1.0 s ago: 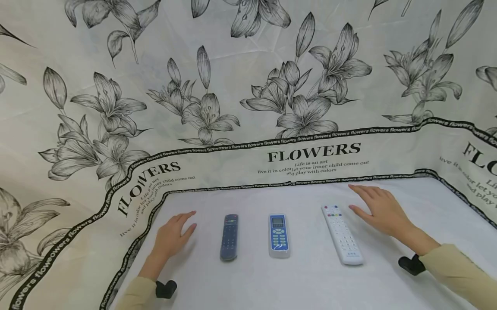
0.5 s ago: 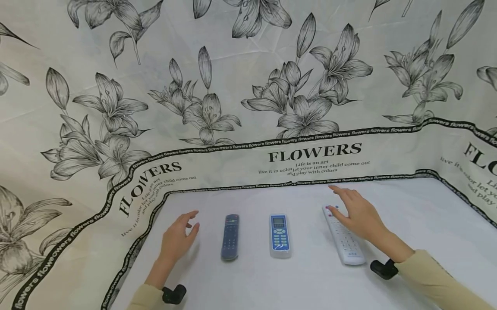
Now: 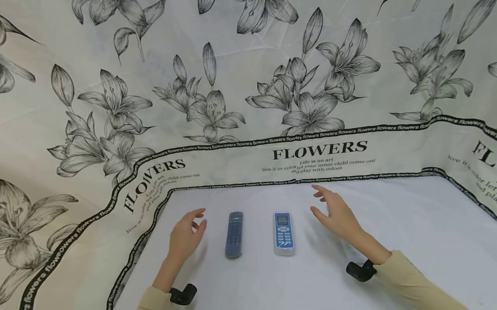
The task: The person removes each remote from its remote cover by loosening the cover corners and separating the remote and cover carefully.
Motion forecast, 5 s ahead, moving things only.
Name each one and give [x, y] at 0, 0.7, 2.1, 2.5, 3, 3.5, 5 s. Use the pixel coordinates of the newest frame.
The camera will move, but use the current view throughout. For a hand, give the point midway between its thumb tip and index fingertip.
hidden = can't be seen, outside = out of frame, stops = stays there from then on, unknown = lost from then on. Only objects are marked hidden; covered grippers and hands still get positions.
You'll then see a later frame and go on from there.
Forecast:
black remote control: [235, 234] [235, 234] [235, 235] [235, 234] [236, 234] [236, 231] [231, 217]
translucent silicone remote cover: [235, 234] [235, 234] [235, 235] [235, 234] [236, 234] [236, 231] [231, 217]
left hand: [213, 215] [224, 226] [236, 221] [237, 223] [236, 226] [238, 224] [235, 215]
right hand: [319, 196] [284, 208] [252, 220] [253, 226] [251, 229] [251, 227] [245, 215]

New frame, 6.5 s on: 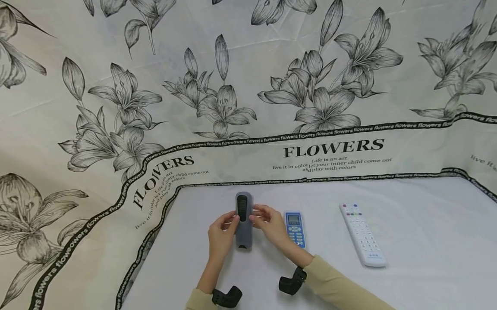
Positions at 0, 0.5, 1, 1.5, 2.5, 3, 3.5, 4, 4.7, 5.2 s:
black remote control: [244, 220] [245, 225] [244, 230] stops
left hand: [245, 213] [245, 219] [246, 224] [246, 225] [244, 218] [249, 210] stops
right hand: [259, 211] [260, 215] [260, 222] [259, 223] [260, 219] [263, 210] [259, 210] [258, 211] [257, 207] [257, 207]

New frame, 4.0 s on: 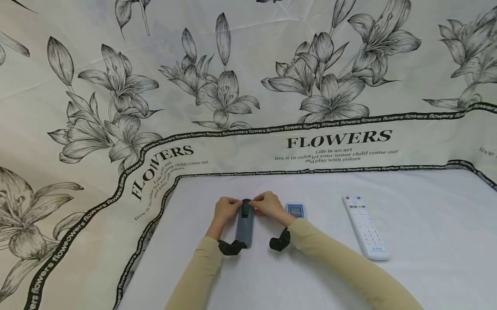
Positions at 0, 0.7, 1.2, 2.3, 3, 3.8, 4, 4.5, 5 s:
left hand: [248, 202] [248, 199] [248, 199] [248, 199] [246, 198] [246, 197] [245, 197] [245, 196] [243, 190]
right hand: [259, 202] [258, 199] [258, 199] [258, 198] [258, 198] [259, 197] [258, 196] [259, 195] [258, 190]

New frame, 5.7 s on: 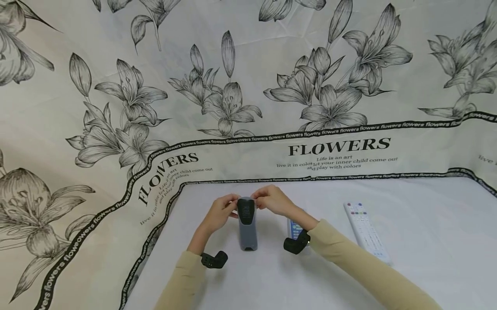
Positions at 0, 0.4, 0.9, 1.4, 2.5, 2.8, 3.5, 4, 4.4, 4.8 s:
left hand: [249, 200] [248, 201] [249, 200] [252, 211] [248, 216] [247, 218] [246, 219] [246, 222] stops
right hand: [262, 200] [261, 201] [260, 201] [267, 205] [260, 213] [260, 215] [261, 216] [261, 220] stops

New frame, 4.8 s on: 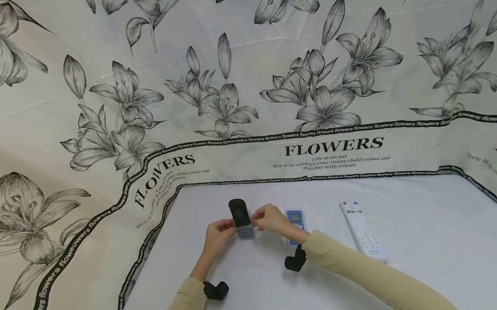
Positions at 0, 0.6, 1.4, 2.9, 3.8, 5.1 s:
black remote control: [241, 219] [241, 217] [241, 221] [241, 220] [239, 225] [248, 236]
translucent silicone remote cover: [245, 232] [246, 231] [246, 234] [247, 235] [244, 234] [250, 210]
right hand: [260, 222] [261, 223] [261, 226] [261, 227] [259, 224] [265, 211]

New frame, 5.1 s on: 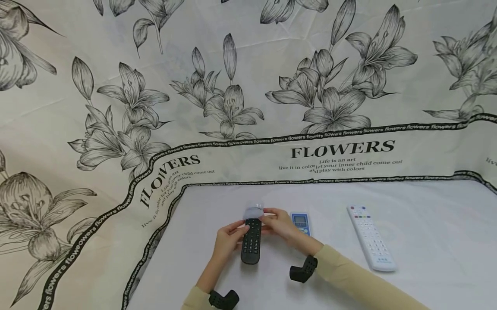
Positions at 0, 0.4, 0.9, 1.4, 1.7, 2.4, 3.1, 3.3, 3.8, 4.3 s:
left hand: [254, 222] [258, 229] [258, 230] [260, 231] [261, 231] [264, 234] [261, 233] stops
right hand: [270, 214] [269, 211] [268, 205] [270, 201] [269, 201] [271, 197] [267, 200] stops

